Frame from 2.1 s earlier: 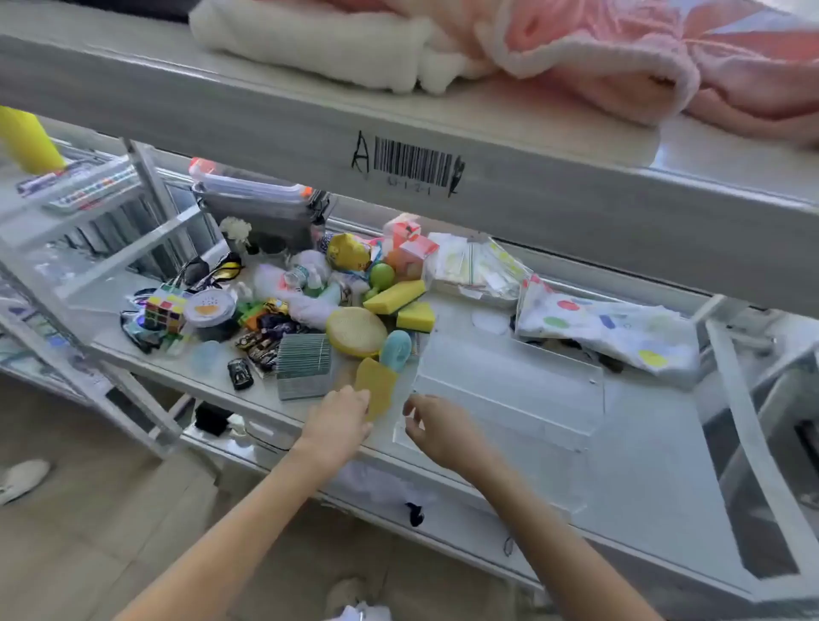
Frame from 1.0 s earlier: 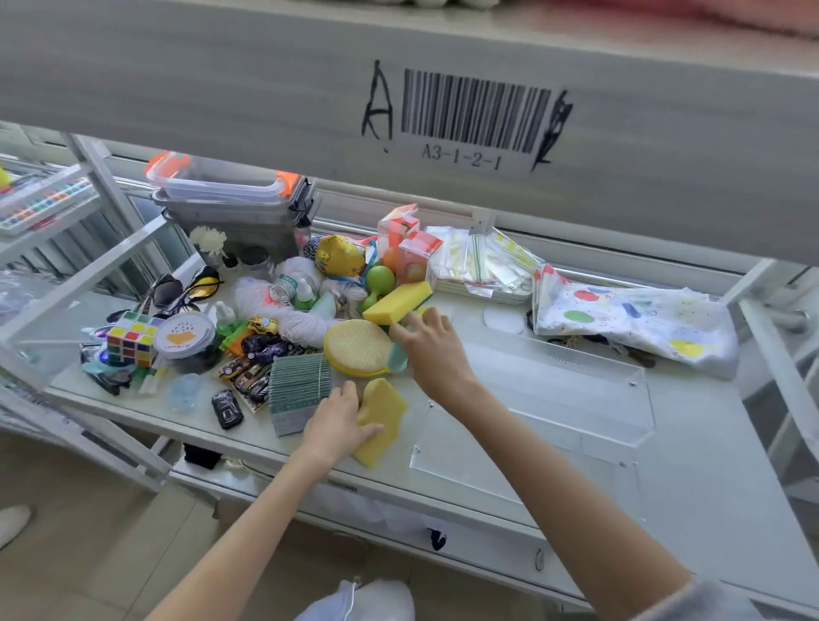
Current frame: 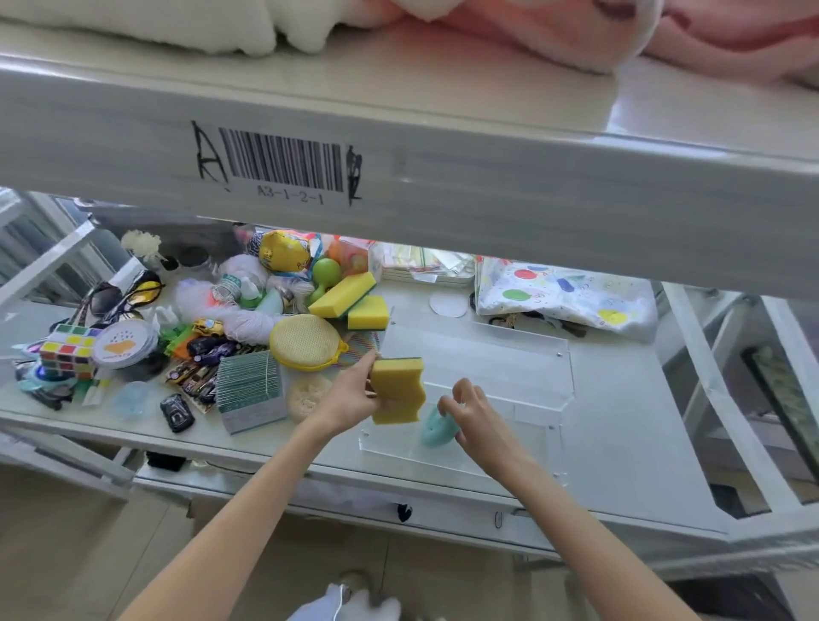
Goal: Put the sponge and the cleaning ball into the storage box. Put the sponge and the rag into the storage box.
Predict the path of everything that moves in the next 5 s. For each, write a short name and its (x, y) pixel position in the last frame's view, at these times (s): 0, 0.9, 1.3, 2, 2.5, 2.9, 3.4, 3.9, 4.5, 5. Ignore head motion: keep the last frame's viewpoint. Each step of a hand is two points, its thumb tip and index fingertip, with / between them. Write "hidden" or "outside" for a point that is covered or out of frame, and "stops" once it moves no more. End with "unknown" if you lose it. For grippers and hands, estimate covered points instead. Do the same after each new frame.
wavy yellow sponge: (398, 389) (399, 408) (387, 407) stops
beige cleaning ball: (308, 397) (308, 397) (304, 392) (298, 384) (316, 352) (508, 406) (502, 421) (499, 432) (494, 432) (489, 431)
round yellow and silver scrub pad: (306, 342) (306, 342) (306, 342) (292, 341) (376, 292) (559, 416) (543, 443) (538, 449) (543, 443) (543, 443)
left hand: (387, 400)/(385, 369) (384, 405)/(372, 376) (350, 402)/(339, 379) (293, 439)/(315, 404) (309, 397)/(314, 354) (489, 450)/(523, 405) (508, 443)/(508, 414) (502, 446)/(515, 406) (323, 324)/(316, 295) (332, 322)/(325, 289)
right hand: (464, 430)/(448, 415) (456, 436)/(448, 415) (397, 383)/(395, 376) (315, 370)/(301, 327) (386, 307)/(391, 276) (572, 423)/(569, 381) (553, 439)/(550, 413) (557, 435)/(547, 415) (359, 323)/(357, 306) (359, 320)/(355, 299)

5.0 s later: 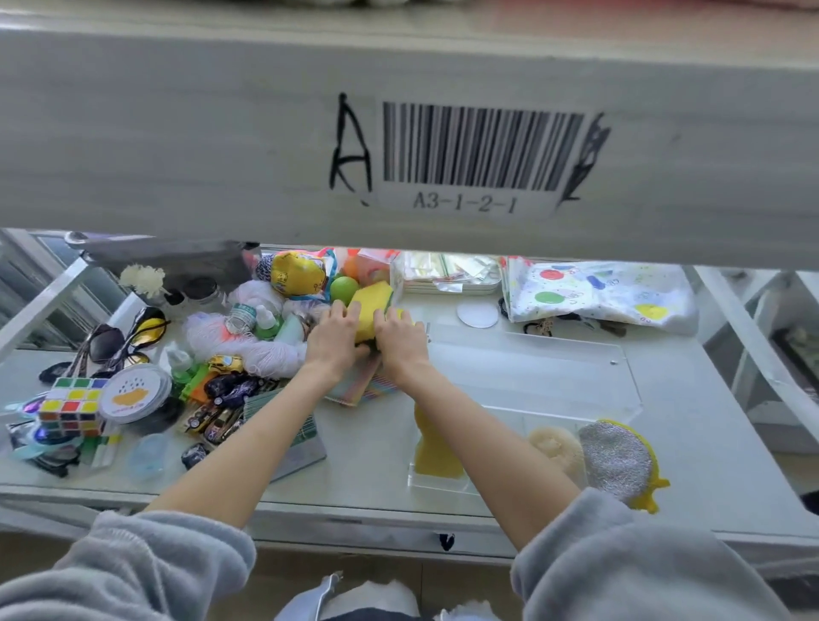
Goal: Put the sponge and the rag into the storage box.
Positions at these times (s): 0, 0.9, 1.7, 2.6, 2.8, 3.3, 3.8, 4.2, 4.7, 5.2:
rectangular yellow sponge: (370, 309) (502, 338) (495, 365) (495, 365) (495, 365) (495, 365) (495, 365) (495, 365) (495, 365) (482, 359)
rectangular yellow sponge: (395, 319) (480, 382) stops
rainbow striped rag: (353, 380) (353, 380) (357, 367) (306, 344) (312, 312) (484, 342) (532, 356) (600, 341) (590, 323) (597, 369)
rainbow striped rag: (383, 383) (383, 383) (383, 383) (361, 367) (371, 339) (584, 354) (605, 379) (612, 382) (612, 382) hidden
left hand: (362, 346)/(351, 311) (463, 366)/(477, 333) (370, 375)/(331, 335) (306, 329)/(288, 324) (303, 296)/(289, 294) (468, 313)/(461, 295) (525, 317)/(527, 300) (599, 310)/(608, 305) (543, 340)/(560, 325) (475, 372)/(467, 338)
right hand: (393, 341)/(385, 319) (565, 375)/(546, 371) (446, 322)/(432, 319) (358, 370)/(361, 326) (361, 329)/(371, 308) (583, 326)/(577, 313) (587, 353)/(569, 347) (637, 335)/(630, 331) (630, 331)/(612, 329) (511, 356)/(514, 346)

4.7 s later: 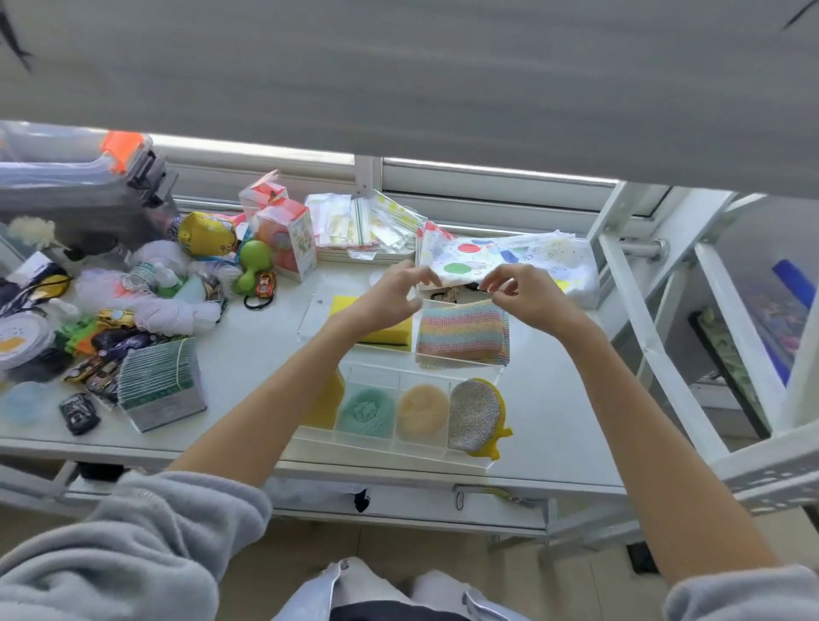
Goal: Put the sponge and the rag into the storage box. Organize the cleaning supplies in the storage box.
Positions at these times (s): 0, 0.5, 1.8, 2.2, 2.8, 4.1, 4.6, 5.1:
rectangular yellow sponge: (374, 321) (354, 316) (362, 317) (356, 319) stops
rainbow striped rag: (461, 284) (467, 329) (467, 329) (467, 329) (471, 330) (446, 337) stops
left hand: (416, 299)/(435, 287) (348, 329)/(347, 297) (321, 328)/(340, 296) (331, 318)/(324, 304) (433, 340)/(437, 312) (418, 344)/(428, 324) (359, 362)/(368, 354) (291, 381)/(315, 352)
right hand: (496, 292)/(481, 291) (379, 312)/(392, 306) (376, 324)/(396, 304) (367, 327)/(387, 310) (477, 327)/(496, 325) (481, 338)/(467, 325) (420, 362)/(415, 355) (367, 406)/(363, 392)

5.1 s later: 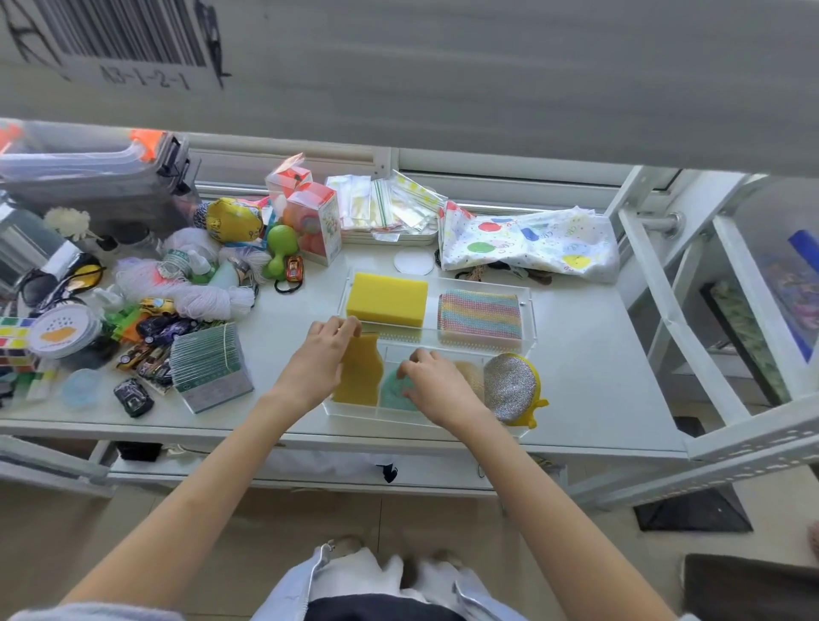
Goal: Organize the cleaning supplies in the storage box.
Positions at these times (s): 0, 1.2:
right hand: (409, 383)/(402, 370) (516, 384)/(520, 360)

